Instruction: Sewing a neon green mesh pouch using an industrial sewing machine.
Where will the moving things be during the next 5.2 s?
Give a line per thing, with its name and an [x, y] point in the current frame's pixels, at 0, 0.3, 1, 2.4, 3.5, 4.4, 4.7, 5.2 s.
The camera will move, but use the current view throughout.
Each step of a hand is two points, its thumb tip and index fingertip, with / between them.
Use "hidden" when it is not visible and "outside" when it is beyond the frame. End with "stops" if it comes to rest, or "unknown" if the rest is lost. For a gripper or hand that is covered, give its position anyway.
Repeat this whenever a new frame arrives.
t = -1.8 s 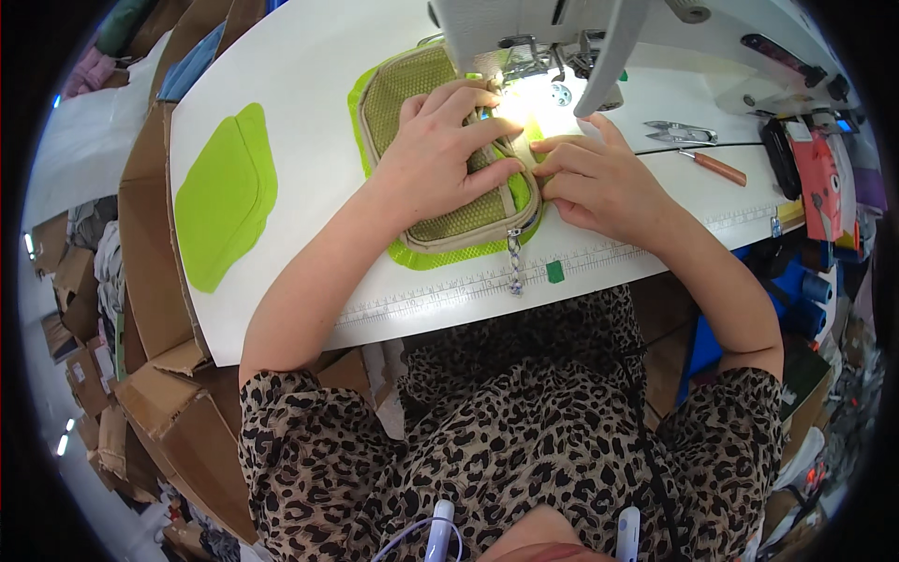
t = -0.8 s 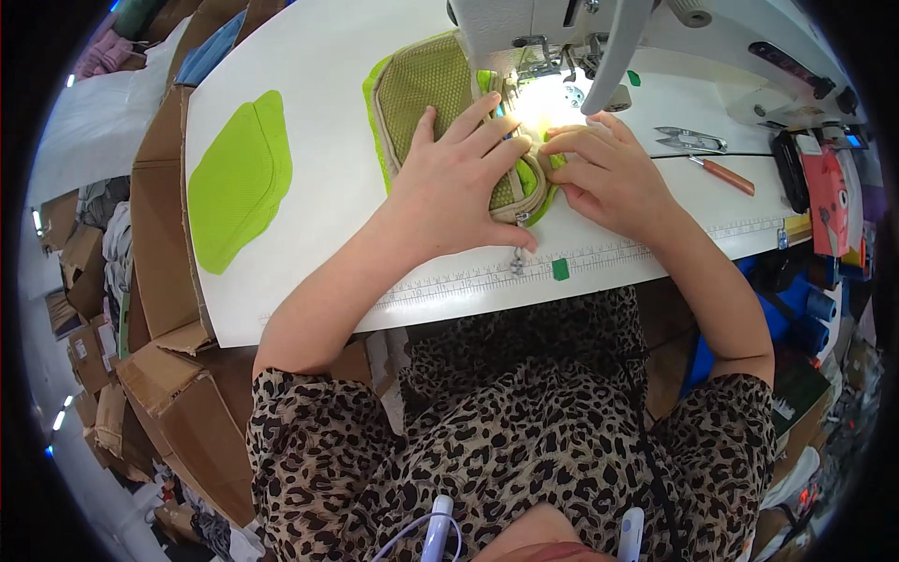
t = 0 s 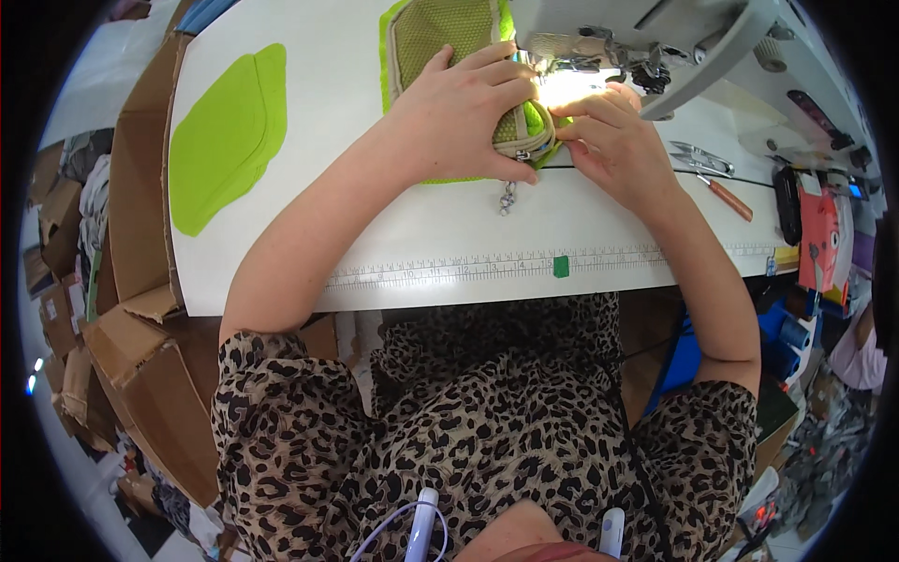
left hand: [519, 170]/[529, 96] [515, 172]/[560, 127] [499, 145]/[534, 114] [517, 144]/[544, 114] [513, 178]/[544, 131] [521, 182]/[541, 134] [520, 179]/[540, 130] [494, 157]/[540, 128]
right hand: [568, 147]/[566, 139] [573, 149]/[565, 141] [546, 155]/[554, 135] [560, 154]/[564, 148] [601, 148]/[570, 137] [604, 149]/[562, 130] [605, 146]/[574, 133] [577, 150]/[563, 141]

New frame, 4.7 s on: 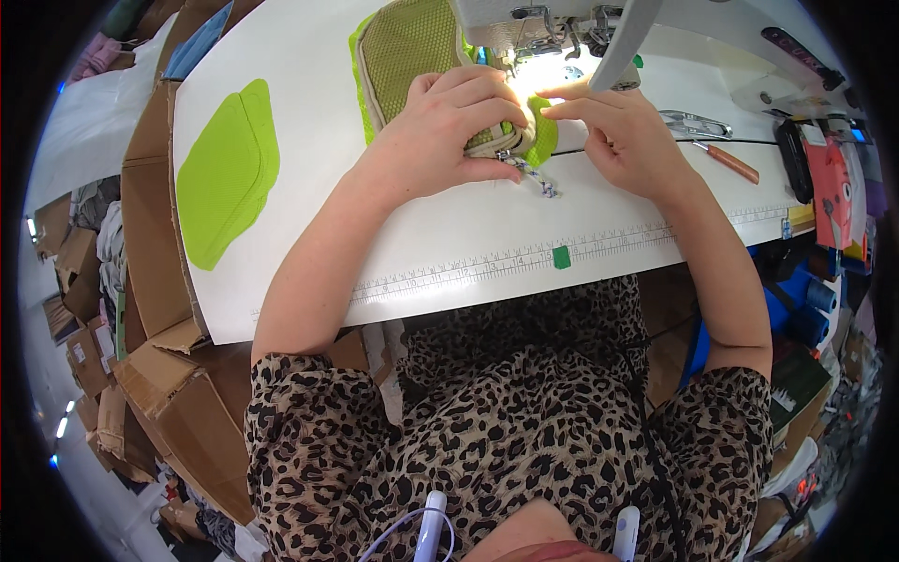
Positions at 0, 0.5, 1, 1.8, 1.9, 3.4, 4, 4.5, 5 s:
neon green mesh zippered pouch: [441, 81] [436, 85] [437, 84] [427, 79] [427, 77] [420, 75] [427, 66] [425, 55] [414, 53]
left hand: [508, 179]/[519, 127] [479, 161]/[518, 126] [481, 155]/[519, 125] [477, 137]/[511, 109] [476, 136]/[509, 109] [473, 122]/[507, 100] [476, 124]/[509, 104] [487, 113]/[510, 87] [474, 113]/[504, 82]
right hand: [590, 132]/[555, 124] [561, 141]/[545, 134] [590, 134]/[557, 119] [590, 141]/[544, 115] [589, 140]/[542, 113] [578, 138]/[534, 122] [595, 136]/[555, 122] [596, 135]/[553, 111] [591, 132]/[543, 105]

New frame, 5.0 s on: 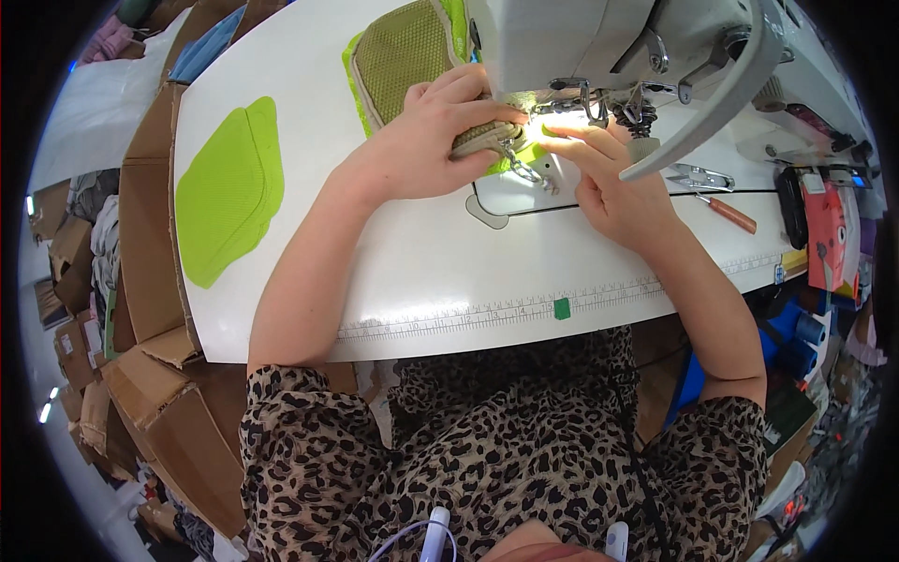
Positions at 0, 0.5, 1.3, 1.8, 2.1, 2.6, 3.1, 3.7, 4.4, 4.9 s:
neon green mesh zippered pouch: [433, 87] [428, 93] [427, 99] [423, 102] [425, 101] [423, 104] [422, 105] [418, 110] [419, 118] [421, 133]
left hand: [487, 152]/[517, 123] [485, 152]/[518, 141] [490, 154]/[510, 124] [489, 157]/[508, 127] [485, 150]/[506, 129] [487, 156]/[511, 134] [488, 154]/[510, 138] [487, 164]/[509, 144] [501, 166]/[516, 144] [507, 170]/[516, 142]
right hand: [595, 174]/[552, 147] [574, 175]/[539, 148] [574, 175]/[539, 147] [565, 182]/[547, 165] [570, 185]/[552, 167] [584, 191]/[532, 155] [585, 194]/[536, 159] [580, 204]/[535, 160] [583, 203]/[539, 161] [597, 193]/[549, 158]

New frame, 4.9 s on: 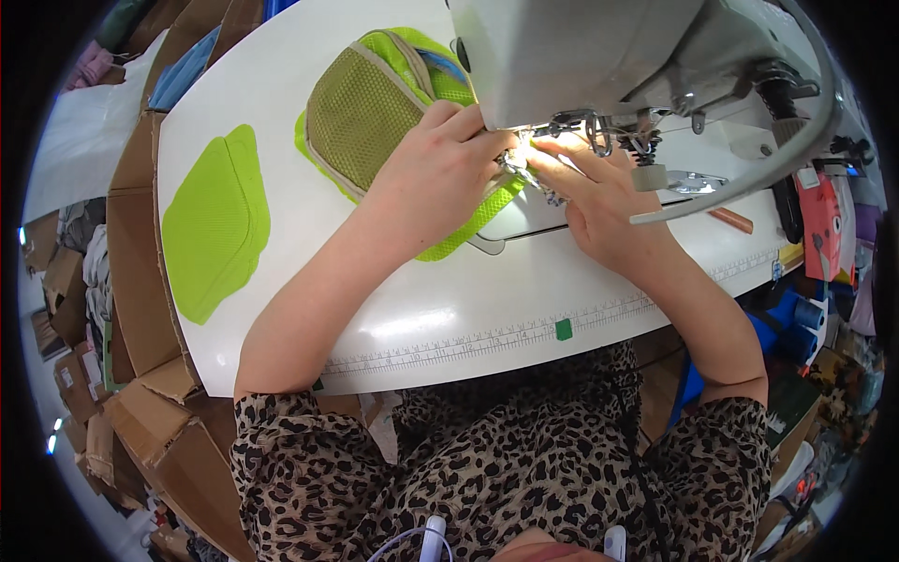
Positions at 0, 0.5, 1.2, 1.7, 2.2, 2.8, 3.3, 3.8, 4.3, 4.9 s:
neon green mesh zippered pouch: [405, 140] [416, 148] [402, 171] [404, 173] [405, 170] [408, 175] [407, 183] [410, 188] [415, 207] [414, 211]
left hand: [498, 176]/[506, 145] [495, 172]/[505, 143] [485, 191]/[513, 164] [483, 183]/[504, 166] [493, 179]/[510, 162] [494, 183]/[505, 164] [487, 173]/[496, 153] [491, 204]/[499, 183] [472, 209]/[508, 182] [476, 207]/[505, 172]
right hand: [592, 195]/[541, 160] [573, 187]/[545, 155] [546, 235]/[524, 214] [562, 206]/[527, 171] [574, 206]/[536, 172] [571, 197]/[533, 162] [543, 259]/[537, 227] [530, 231]/[531, 226] [542, 230]/[543, 217] [549, 230]/[538, 210]

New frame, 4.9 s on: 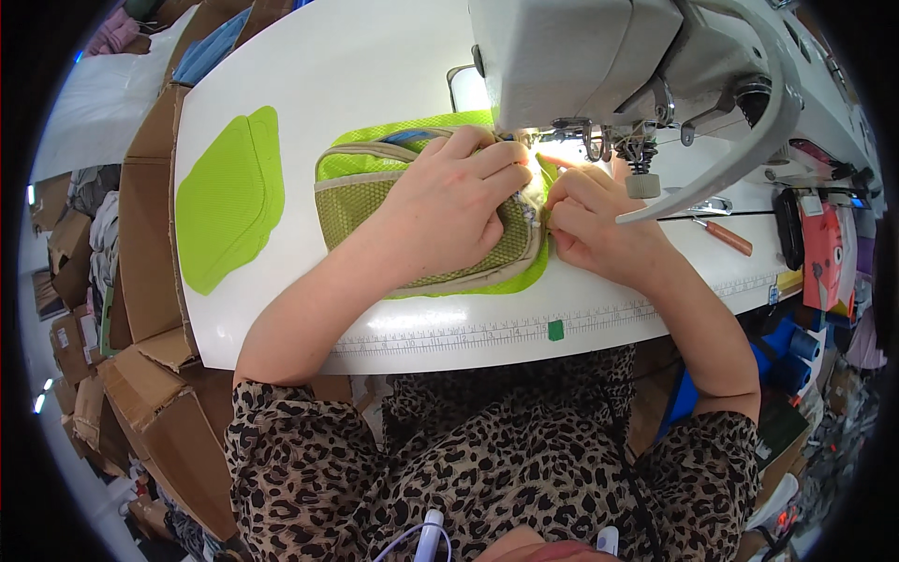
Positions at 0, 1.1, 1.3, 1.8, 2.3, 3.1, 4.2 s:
neon green mesh zippered pouch: [430, 205] [438, 201] [438, 199] [441, 202] [453, 200] [444, 192] [440, 188]
left hand: [490, 207]/[520, 176] [491, 197]/[527, 169] [491, 192]/[528, 163] [493, 202]/[527, 170] [511, 198]/[543, 167] [503, 192]/[526, 164] [499, 190]/[514, 161]
right hand: [557, 236]/[548, 215] [571, 222]/[573, 221] [570, 216]/[572, 215] [565, 224]/[571, 220] [573, 216]/[572, 202] [564, 212]/[569, 205] [563, 211]/[572, 205]

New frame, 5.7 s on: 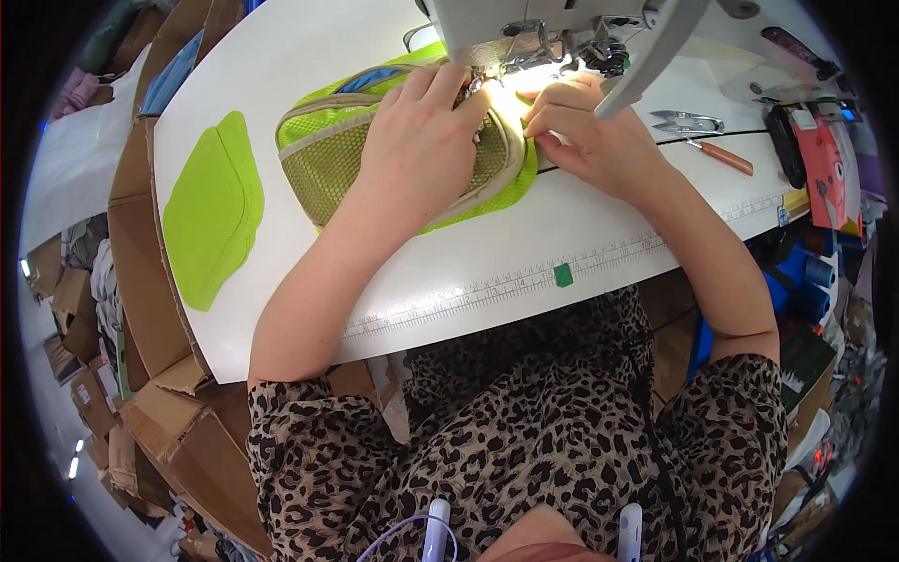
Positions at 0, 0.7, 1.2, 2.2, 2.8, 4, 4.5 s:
neon green mesh zippered pouch: [405, 145] [397, 255] [398, 245] [463, 217] [461, 201] [460, 213] [397, 192]
left hand: [459, 129]/[480, 102] [440, 264]/[479, 214] [462, 253]/[469, 251] [414, 195]/[395, 163] [441, 170]/[432, 150] [356, 169]/[383, 173] [281, 132]/[312, 124]
right hand: [536, 138]/[539, 133] [528, 268]/[526, 263] [523, 172]/[523, 126] [548, 112]/[538, 87] [515, 143]/[525, 137] [531, 145]/[473, 139] [464, 217]/[434, 197]

